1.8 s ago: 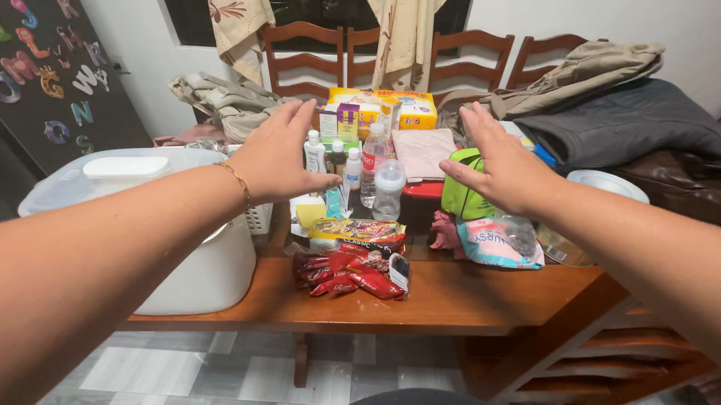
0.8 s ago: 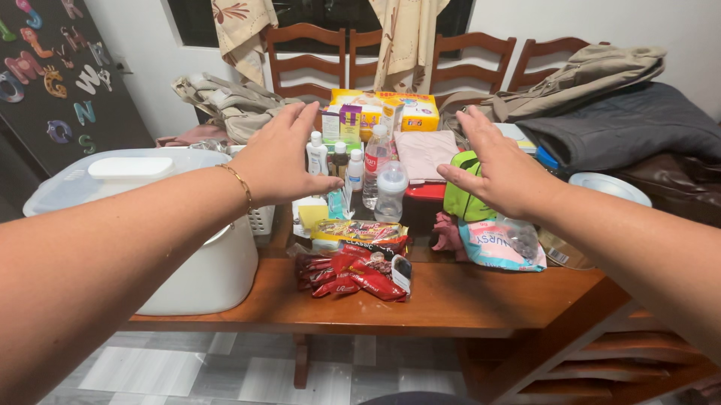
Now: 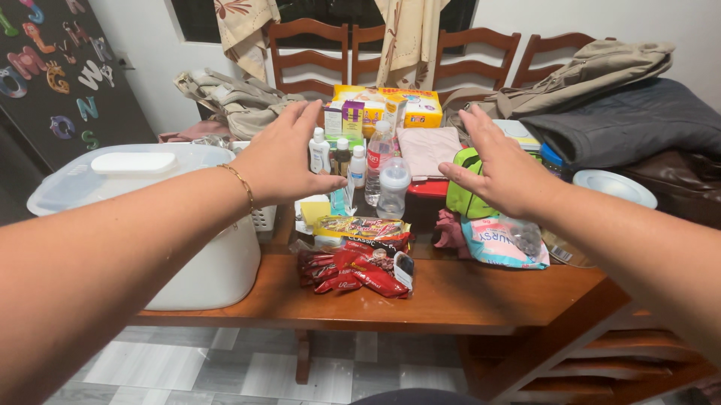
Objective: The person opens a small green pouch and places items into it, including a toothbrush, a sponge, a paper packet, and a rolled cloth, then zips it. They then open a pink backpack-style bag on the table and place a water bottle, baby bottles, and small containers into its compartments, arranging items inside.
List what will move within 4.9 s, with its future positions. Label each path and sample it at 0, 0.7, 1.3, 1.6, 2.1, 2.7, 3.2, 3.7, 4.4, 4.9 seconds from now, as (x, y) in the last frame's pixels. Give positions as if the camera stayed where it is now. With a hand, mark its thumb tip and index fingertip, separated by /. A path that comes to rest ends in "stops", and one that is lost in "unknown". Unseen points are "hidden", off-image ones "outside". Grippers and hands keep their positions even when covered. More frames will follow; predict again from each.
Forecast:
red coffee packet: (355, 269) (355, 269) (355, 269) (355, 269) (355, 269) (355, 269) (355, 269) (355, 269) (366, 265) (330, 271)
yellow snack packet: (360, 227) (360, 227) (360, 227) (360, 227) (360, 227) (360, 227) (360, 227) (360, 227) (367, 224) (336, 232)
left hand: (340, 185)/(315, 99) (342, 188)/(319, 100) (342, 190)/(321, 102) (341, 191)/(322, 103) (338, 173)/(325, 115) (327, 156)/(310, 129) (328, 181)/(314, 108) (328, 180)/(318, 201) (321, 231)/(348, 257) (295, 212)/(310, 232)
right hand: (445, 168)/(466, 112) (443, 170)/(464, 113) (441, 172)/(460, 114) (439, 173)/(460, 114) (441, 164)/(453, 132) (425, 159)/(435, 140) (403, 187)/(438, 128) (429, 187)/(437, 212) (398, 212)/(391, 238) (364, 236)/(365, 253)

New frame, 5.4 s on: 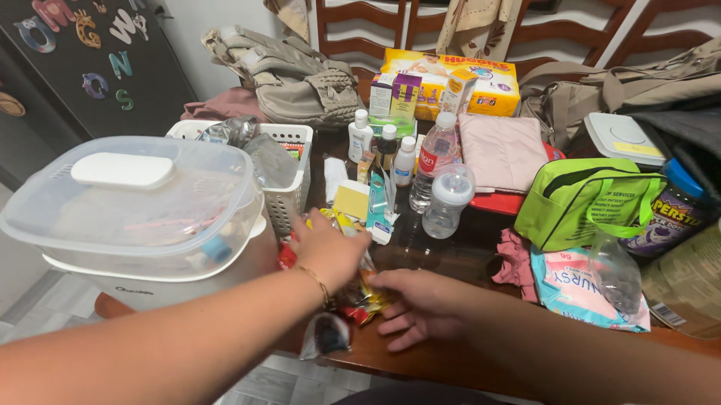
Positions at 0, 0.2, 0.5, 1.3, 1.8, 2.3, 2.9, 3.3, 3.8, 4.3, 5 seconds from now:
green zippered pouch: (586, 204) (586, 204) (586, 204) (576, 203) (607, 170) (541, 150) (476, 196) (458, 199) (471, 244) (451, 254) (461, 263)
red coffee packet: (321, 315) (311, 298) (321, 314) stops
yellow snack packet: (351, 276) (347, 271) (365, 285) stops
left hand: (365, 239)/(311, 214) (381, 243)/(329, 217) (409, 198)/(367, 186) (428, 164)/(399, 168) (457, 146)/(446, 168) (540, 65)/(494, 82) (458, 180)/(465, 186) (393, 186)/(402, 182) (415, 273)/(446, 242) (443, 323)/(428, 297) (396, 258)/(433, 246)
right hand: (372, 279)/(373, 292) (372, 282)/(375, 293) (470, 210)/(470, 226) (589, 172)/(591, 185) (642, 144)/(649, 173) (587, 123)/(582, 149) (497, 177)/(512, 203) (534, 204)/(544, 228) (502, 214)/(516, 226) (494, 197)/(509, 200) (485, 231)/(496, 219)

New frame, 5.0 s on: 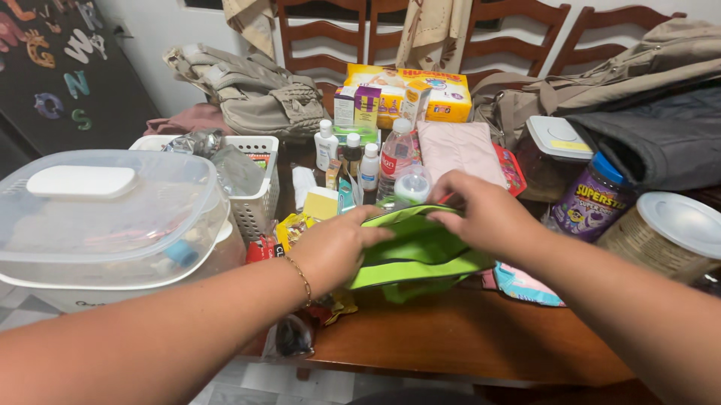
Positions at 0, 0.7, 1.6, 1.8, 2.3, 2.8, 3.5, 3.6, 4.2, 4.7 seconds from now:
green zippered pouch: (415, 250) (434, 260) (446, 246) (447, 244) (444, 241) (441, 245) (458, 253) (456, 256) (445, 267) (441, 257)
small clear plastic dropper: hidden hidden (353, 188) (353, 188) (353, 188) (377, 170) (449, 249) (449, 255) hidden hidden
left hand: (355, 251)/(389, 237) (399, 278)/(432, 213) (330, 223)/(332, 220) (345, 214)/(342, 190) (357, 214)/(345, 183) (389, 184)/(379, 156) (446, 256)/(437, 249) (444, 260)/(432, 251) (403, 269)/(404, 262) (410, 209)/(409, 222)
right hand: (434, 219)/(442, 207) (463, 306)/(456, 223) (448, 284)/(495, 238) (450, 284)/(494, 242) (452, 282)/(493, 237) (451, 286)/(494, 234) (460, 293)/(496, 237) (460, 297)/(495, 235) (454, 315)/(491, 244) (461, 307)/(495, 238)

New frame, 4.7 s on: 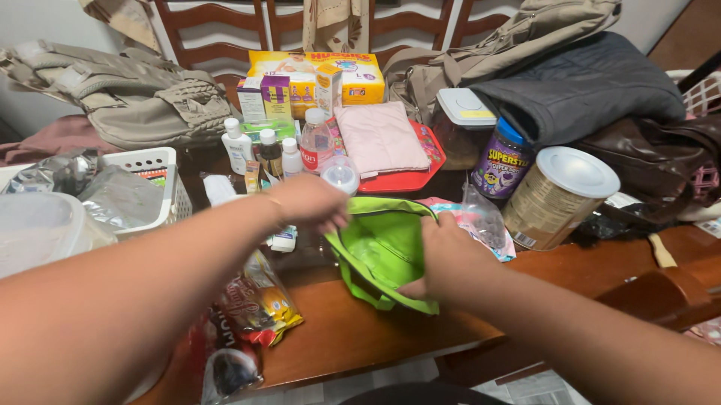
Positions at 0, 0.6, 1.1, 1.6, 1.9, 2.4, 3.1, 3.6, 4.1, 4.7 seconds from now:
green zippered pouch: (381, 252) (385, 247) (389, 243) (386, 238) (384, 242) (380, 247) (375, 259) (380, 257) (374, 257) (389, 257)
teal toothbrush-style package: (283, 236) (282, 206) (264, 206) (257, 173) (286, 159) (343, 170) (372, 227) (367, 242) (362, 243) (359, 245)
left hand: (343, 204)/(345, 218) (281, 220)/(258, 219) (239, 211)/(243, 210) (211, 179)/(227, 170) (236, 167)/(255, 154) (292, 164)/(309, 147) (337, 209)/(355, 196) (352, 238)/(359, 223) (356, 259)/(349, 223) (335, 276)/(344, 218)
right hand: (407, 299)/(430, 222) (411, 293)/(437, 230) (414, 287)/(435, 220) (414, 283)/(427, 206) (417, 288)/(425, 205) (419, 288)/(411, 206) (415, 287)/(404, 217) (398, 260)/(399, 223) (389, 255)/(379, 240) (395, 254)/(377, 242)

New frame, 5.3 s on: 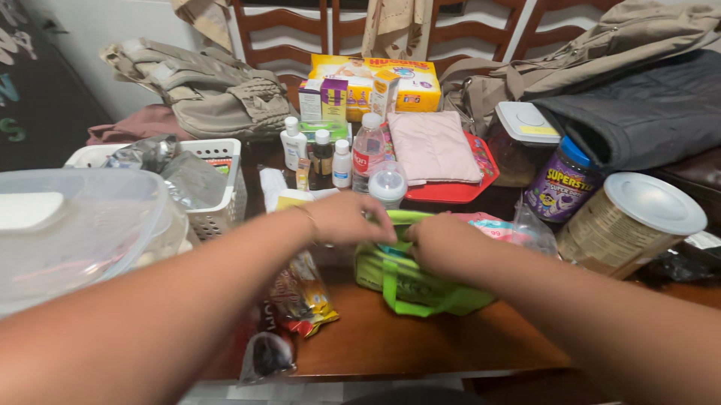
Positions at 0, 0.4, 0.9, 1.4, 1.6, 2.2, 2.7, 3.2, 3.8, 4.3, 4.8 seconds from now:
green zippered pouch: (417, 270) (420, 253) (422, 250) (420, 247) (425, 259) stops
small yellow paper envelope: (293, 204) (293, 204) (323, 194) (318, 172) (337, 152) (364, 143) (351, 157) (344, 152) (348, 179) (357, 157) (358, 138)
pill blister pack: hidden hidden hidden hidden hidden hidden (379, 188) (389, 183) (408, 157) (417, 161) (414, 152)
left hand: (386, 242)/(382, 230) (303, 189)/(304, 180) (301, 219)/(300, 202) (305, 182)/(306, 188) (318, 179)/(326, 184) (355, 132)/(382, 150) (328, 117)/(358, 133) (321, 106)/(344, 118) (368, 140)/(376, 146) (394, 148)/(393, 135) (397, 114)/(403, 114)
right hand: (417, 254)/(407, 243) (430, 238)/(431, 237) (434, 223)/(434, 221) (429, 212)/(428, 213) (421, 196)/(412, 194) (398, 177)/(392, 183) (394, 192)/(389, 204) (398, 189)/(396, 193) (443, 167)/(442, 156) (456, 149)/(449, 140) (441, 155)/(434, 143)

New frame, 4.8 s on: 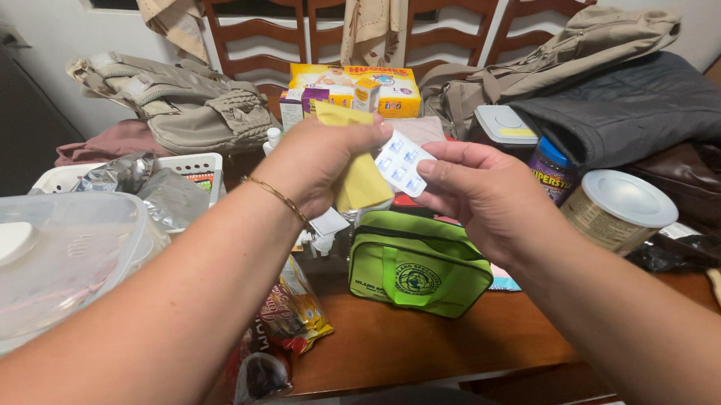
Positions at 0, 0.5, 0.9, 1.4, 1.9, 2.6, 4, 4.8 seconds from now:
small yellow paper envelope: (356, 160) (357, 134) (359, 133) (355, 153) (377, 165) (370, 167) hidden hidden
pill blister pack: (403, 163) (421, 115) (423, 106) (402, 134) (406, 161) hidden hidden hidden
left hand: (385, 127)/(390, 126) (393, 110)/(399, 98) (393, 100)/(400, 85) (317, 125)/(357, 136) (356, 150)/(373, 153) (401, 174)/(409, 176) (388, 305)/(394, 278) (329, 207)/(324, 196)
right hand: (430, 166)/(422, 153) (452, 132)/(438, 120) (455, 124)/(439, 112) (439, 148)/(443, 125) (418, 165)/(410, 152) (427, 184)/(418, 173) (436, 247)/(429, 239) (405, 252)/(399, 252)

